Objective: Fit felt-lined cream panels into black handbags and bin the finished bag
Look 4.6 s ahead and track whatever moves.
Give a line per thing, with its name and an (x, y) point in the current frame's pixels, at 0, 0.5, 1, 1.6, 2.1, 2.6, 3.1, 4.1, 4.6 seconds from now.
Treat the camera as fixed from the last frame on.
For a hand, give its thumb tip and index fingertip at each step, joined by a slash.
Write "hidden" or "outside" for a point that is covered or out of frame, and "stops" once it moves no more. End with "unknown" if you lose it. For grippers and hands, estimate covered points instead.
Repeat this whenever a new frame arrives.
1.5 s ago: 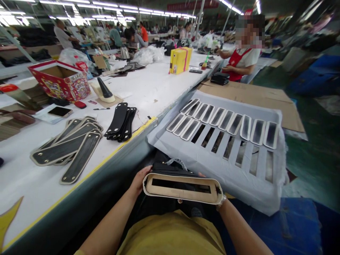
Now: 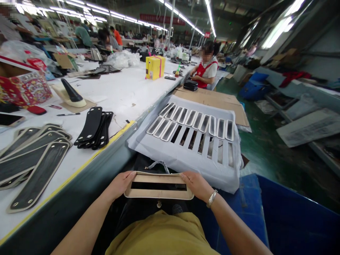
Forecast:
left hand: (137, 172)/(140, 177) (132, 181)/(133, 179) (126, 183)/(120, 195) (126, 176)/(125, 183) (134, 174)/(136, 175) (134, 175)/(135, 177) stops
right hand: (181, 174)/(179, 179) (185, 179)/(183, 180) (179, 173)/(179, 176) (179, 174)/(181, 181) (182, 178)/(184, 181) (186, 185)/(194, 192) (187, 187)/(195, 193) (187, 191)/(195, 199) (185, 180)/(186, 180)

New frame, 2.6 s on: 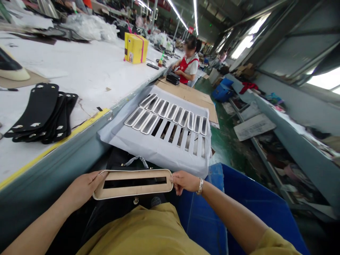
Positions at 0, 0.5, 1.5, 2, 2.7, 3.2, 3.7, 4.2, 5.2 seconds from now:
black handbag with cream-lined base: (134, 186) (134, 185) (134, 185) (133, 185) (138, 185) stops
left hand: (108, 173)/(110, 175) (107, 172)/(110, 174) (107, 172)/(108, 175) (107, 171)/(109, 177) (106, 172)/(110, 174) (104, 187)/(96, 201) (102, 189)/(94, 206) (100, 191)/(95, 208) (108, 171)/(110, 172)
right hand: (167, 179)/(174, 185) (168, 180)/(175, 186) (167, 184)/(175, 192) (166, 174)/(167, 174) (166, 171)/(166, 176) (166, 170)/(167, 177) (167, 170)/(169, 176) (168, 170)/(164, 174) (167, 171)/(163, 173)

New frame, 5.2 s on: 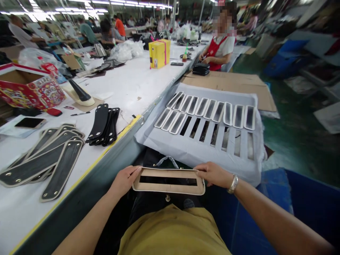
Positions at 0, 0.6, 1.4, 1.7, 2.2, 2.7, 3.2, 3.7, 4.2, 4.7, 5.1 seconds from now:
black handbag with cream-lined base: (168, 183) (166, 184) (167, 185) (164, 186) (163, 185) (162, 183) (161, 183) (162, 183) (161, 183) (163, 183) (165, 184)
left hand: (141, 169)/(143, 171) (140, 169)/(141, 174) (142, 170)/(142, 176) (142, 171)/(142, 174) (143, 175)/(142, 165) (170, 192)/(175, 182) (169, 192)/(177, 183) (168, 191)/(176, 183) (170, 192)/(176, 184) (171, 193)/(177, 183) (148, 171)/(152, 170)
right hand: (196, 174)/(192, 176) (193, 175)/(188, 172) (186, 171)/(185, 174) (196, 178)/(205, 182) (198, 187)/(207, 194) (198, 188)/(206, 193) (199, 171)/(205, 190) (205, 170)/(206, 187) (199, 197)/(197, 192) (199, 192)/(199, 194) (200, 194)/(201, 194)

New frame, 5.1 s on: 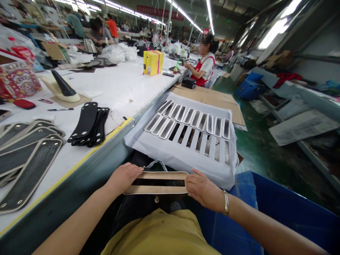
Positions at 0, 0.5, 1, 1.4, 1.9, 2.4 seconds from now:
left hand: (140, 173)/(144, 172) (129, 179)/(122, 185) (125, 181)/(116, 192) (126, 182)/(119, 196) (124, 180)/(120, 196) (121, 189)/(123, 200)

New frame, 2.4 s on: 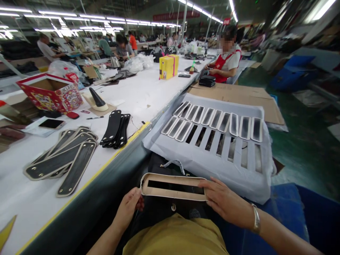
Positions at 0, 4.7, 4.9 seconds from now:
black handbag with cream-lined base: (174, 191) (177, 206) (177, 206)
felt-lined cream panel with black pocket: (184, 130) (193, 115) (188, 129)
left hand: (140, 189)/(142, 200) (156, 139)/(153, 122) (166, 127)/(166, 98)
right hand: (209, 201)/(208, 204) (216, 119)/(215, 122) (223, 129)/(222, 135)

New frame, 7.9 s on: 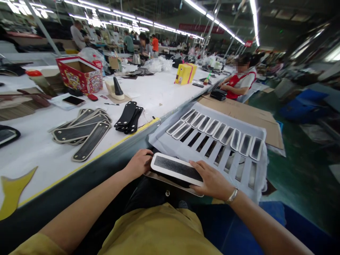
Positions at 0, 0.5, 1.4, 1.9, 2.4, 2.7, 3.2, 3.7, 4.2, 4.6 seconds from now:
felt-lined cream panel with black pocket: (177, 170) (172, 171) (174, 164) (172, 169) (169, 179) (173, 175) (173, 178) (174, 172) stops
left hand: (151, 163)/(153, 162) (144, 162)/(145, 160) (146, 160)/(150, 165) (154, 170)/(156, 161) (146, 166)/(147, 167) (153, 167)/(152, 172) (150, 175)/(143, 185) (146, 165)/(150, 178) (147, 164)/(150, 177) (153, 168)/(154, 170)
right hand: (193, 185)/(189, 162) (187, 187)/(184, 164) (184, 179)/(186, 160) (184, 183)/(187, 159) (186, 194)/(183, 172) (190, 192)/(183, 169) (190, 193)/(182, 174) (190, 185)/(181, 172) (188, 184)/(181, 171) (186, 184)/(179, 170)

